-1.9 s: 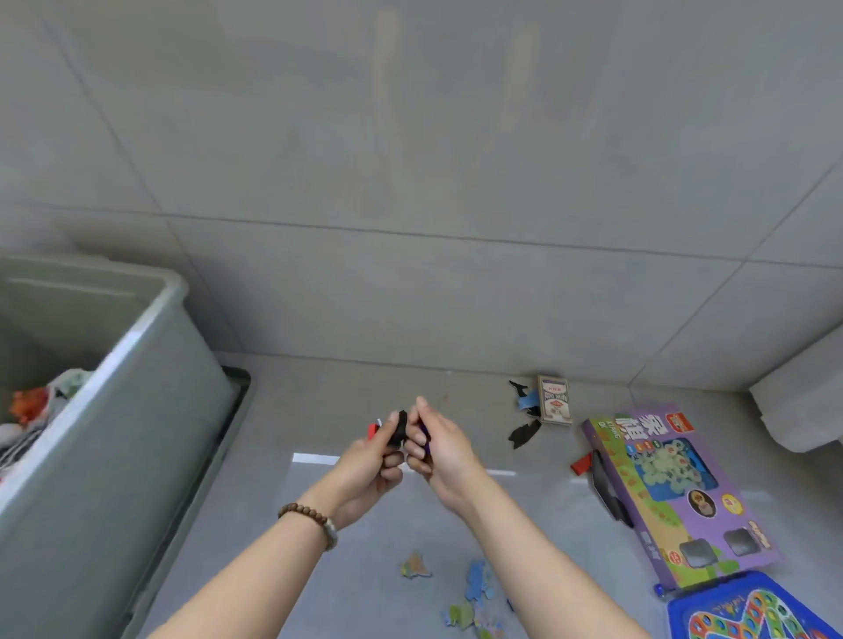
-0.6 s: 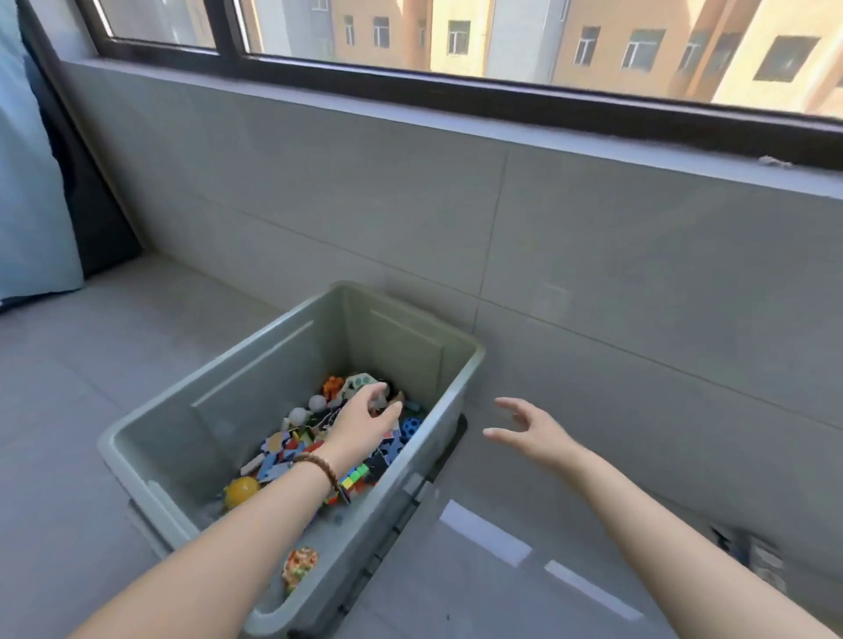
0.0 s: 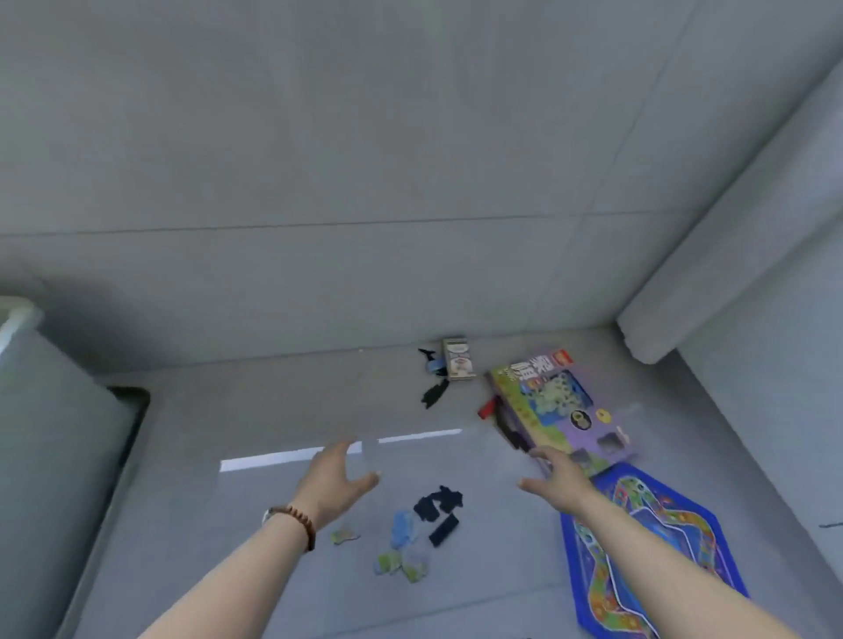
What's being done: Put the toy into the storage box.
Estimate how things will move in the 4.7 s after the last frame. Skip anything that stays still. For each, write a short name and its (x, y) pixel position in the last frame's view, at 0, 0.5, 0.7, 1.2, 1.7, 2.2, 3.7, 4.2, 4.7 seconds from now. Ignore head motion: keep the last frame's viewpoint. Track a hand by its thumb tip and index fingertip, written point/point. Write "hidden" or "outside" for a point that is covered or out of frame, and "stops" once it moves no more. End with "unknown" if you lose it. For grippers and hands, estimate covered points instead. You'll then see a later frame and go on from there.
playing card box: (458, 358) (458, 358) (458, 358) (458, 358) (458, 358) (458, 358) (442, 354) (205, 298) outside
small blue bead: (553, 493) (553, 493) (553, 493) (454, 463) (430, 454) hidden hidden hidden hidden
long black flat piece: (508, 426) (508, 426) (508, 426) (508, 426) (500, 422) (433, 435) (402, 376) (66, 413) outside
red rectangular block: (487, 408) (487, 408) (487, 408) (487, 408) (487, 408) (485, 405) (397, 361) (33, 376) outside
light blue flat animal piece: (436, 364) (436, 364) (436, 364) (436, 364) (436, 364) (436, 364) (421, 346) (153, 296) outside
left hand: (382, 468)/(354, 433) (457, 473)/(436, 438) (462, 480)/(439, 446) (453, 431)/(479, 439) (439, 420)/(458, 432) (422, 402)/(440, 408) (399, 342)/(408, 346) (45, 361)/(48, 364) outside
right hand: (515, 487)/(528, 459) (543, 482)/(549, 466) (543, 490)/(551, 471) (478, 440)/(480, 431) (501, 438)/(506, 436) (471, 405)/(495, 391) (437, 355)/(441, 350) (180, 293)/(191, 288) outside

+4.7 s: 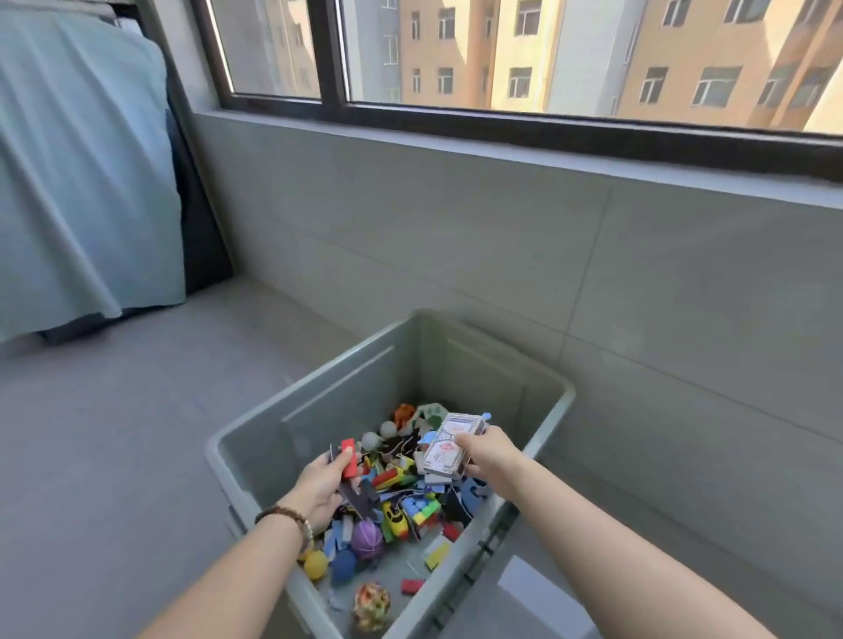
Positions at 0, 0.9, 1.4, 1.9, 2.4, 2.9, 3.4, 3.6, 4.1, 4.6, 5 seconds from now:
left hand: (351, 450)/(358, 452) (688, 543)/(647, 493) outside outside outside outside outside outside outside outside outside
right hand: (457, 438)/(458, 435) outside outside outside outside outside outside outside outside outside outside

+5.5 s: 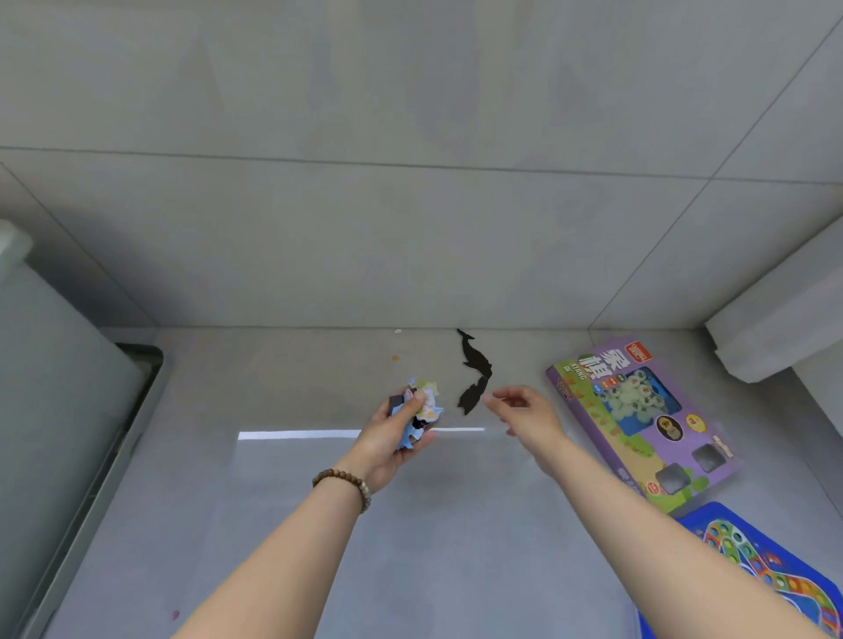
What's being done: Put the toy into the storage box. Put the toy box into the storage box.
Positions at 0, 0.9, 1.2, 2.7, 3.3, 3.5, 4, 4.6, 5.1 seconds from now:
black whale-shaped piece: (474, 354) (474, 354) (466, 352) (322, 265) hidden hidden hidden hidden hidden
black fish-shaped piece: (472, 394) (475, 360) (470, 360) (319, 298) hidden hidden hidden hidden hidden
bunch of black-backed puzzle pieces: (412, 422) (391, 388) (377, 379) (175, 309) hidden hidden hidden hidden hidden
black rectangular block: (396, 402) (379, 368) (362, 363) (148, 288) hidden hidden hidden hidden hidden
light blue puzzle piece: (411, 432) (388, 393) (373, 387) (164, 308) hidden hidden hidden hidden hidden
bunch of green puzzle pieces: (424, 399) (403, 370) (389, 362) (184, 280) hidden hidden hidden hidden hidden
left hand: (423, 392)/(425, 393) (403, 359)/(404, 360) (388, 354)/(388, 356) (192, 267)/(197, 298) outside outside (76, 225)/(55, 222) (705, 476)/(621, 423) (729, 545)/(645, 502)
right hand: (483, 395)/(493, 395) (477, 362)/(482, 358) (464, 359)/(484, 353) (298, 280)/(313, 258) outside outside (488, 241)/(531, 176) outside outside

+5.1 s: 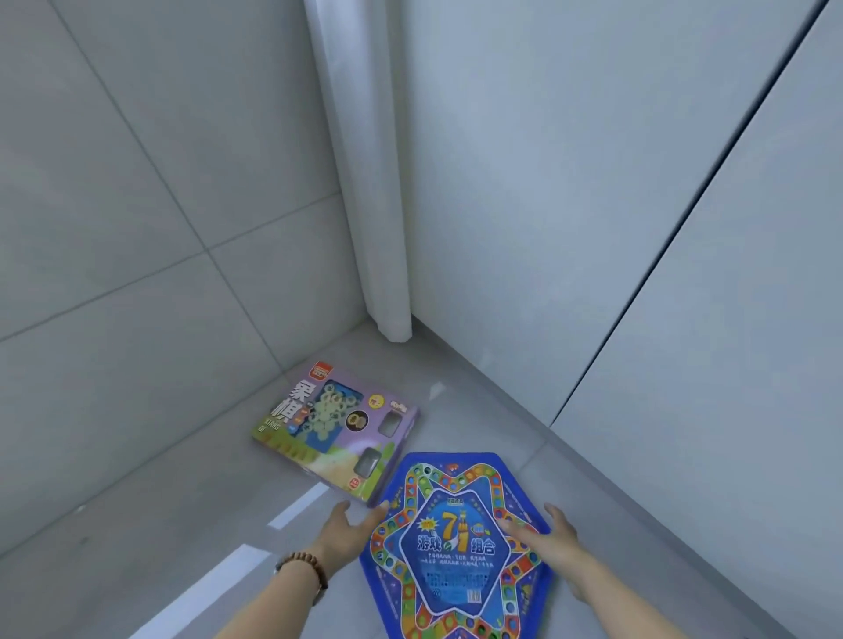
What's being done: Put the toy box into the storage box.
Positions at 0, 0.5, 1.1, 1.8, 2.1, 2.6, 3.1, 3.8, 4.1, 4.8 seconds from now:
purple Chinese chess box: (336, 430) (336, 430) (336, 430) (336, 430) (336, 430) (336, 430) (336, 430) (336, 430) (345, 434) (332, 413)
blue hexagonal board game box: (456, 547) (456, 549) (212, 459) hidden hidden hidden hidden hidden hidden hidden
left hand: (385, 499)/(346, 501) (410, 506)/(364, 517) (78, 404)/(80, 442) unknown
right hand: (493, 518)/(541, 505) (484, 500)/(521, 505) (284, 377)/(355, 340) unknown

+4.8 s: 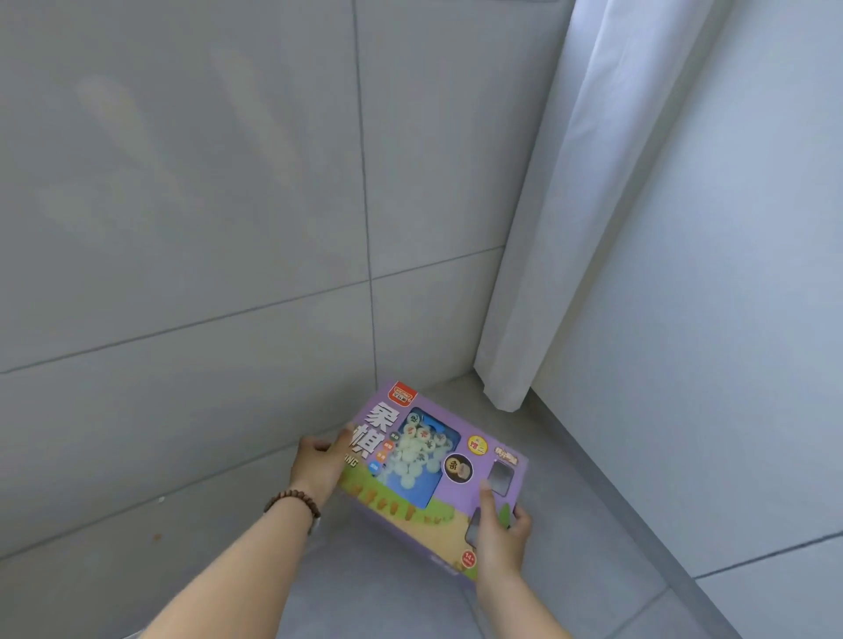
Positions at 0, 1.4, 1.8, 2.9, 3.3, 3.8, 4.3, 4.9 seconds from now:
green plastic storage box: hidden hidden hidden hidden hidden outside (327, 567) (318, 509)
purple Chinese chess box: (432, 477) outside outside (342, 569) stops

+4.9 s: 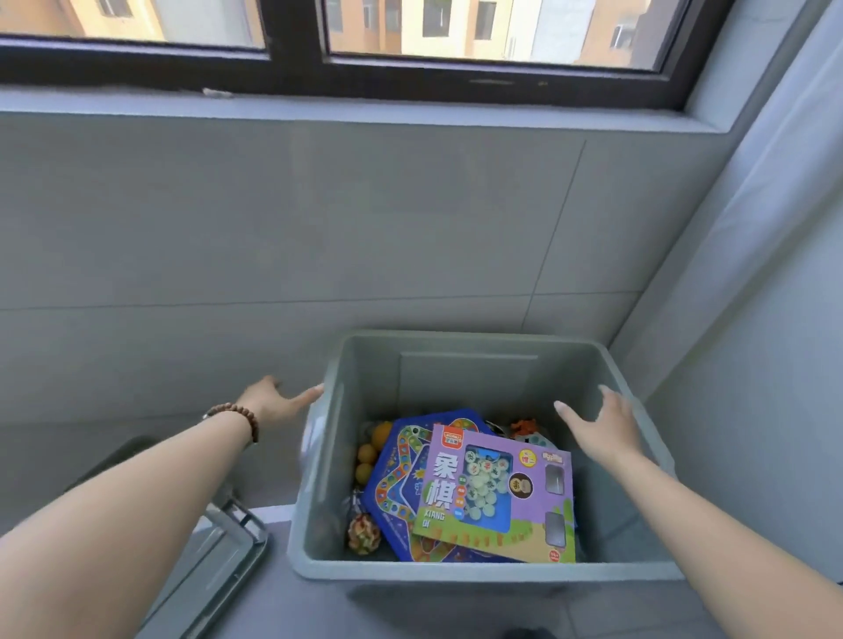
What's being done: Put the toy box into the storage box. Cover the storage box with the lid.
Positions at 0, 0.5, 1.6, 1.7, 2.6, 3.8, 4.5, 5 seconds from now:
green ribbed box lid: (198, 560) (198, 560) (54, 623) (45, 620) outside (497, 449) (493, 458) (475, 474)
left hand: (324, 384)/(277, 382) outside outside outside outside (331, 421)/(299, 418) (347, 456)/(305, 449) (459, 449)/(422, 415)
right hand: (557, 400)/(602, 386) (125, 429)/(180, 396) (136, 467)/(212, 452) (139, 452)/(216, 441) (186, 136)/(211, 282) (700, 469)/(692, 457) (658, 489)/(677, 494) (668, 495)/(677, 518)

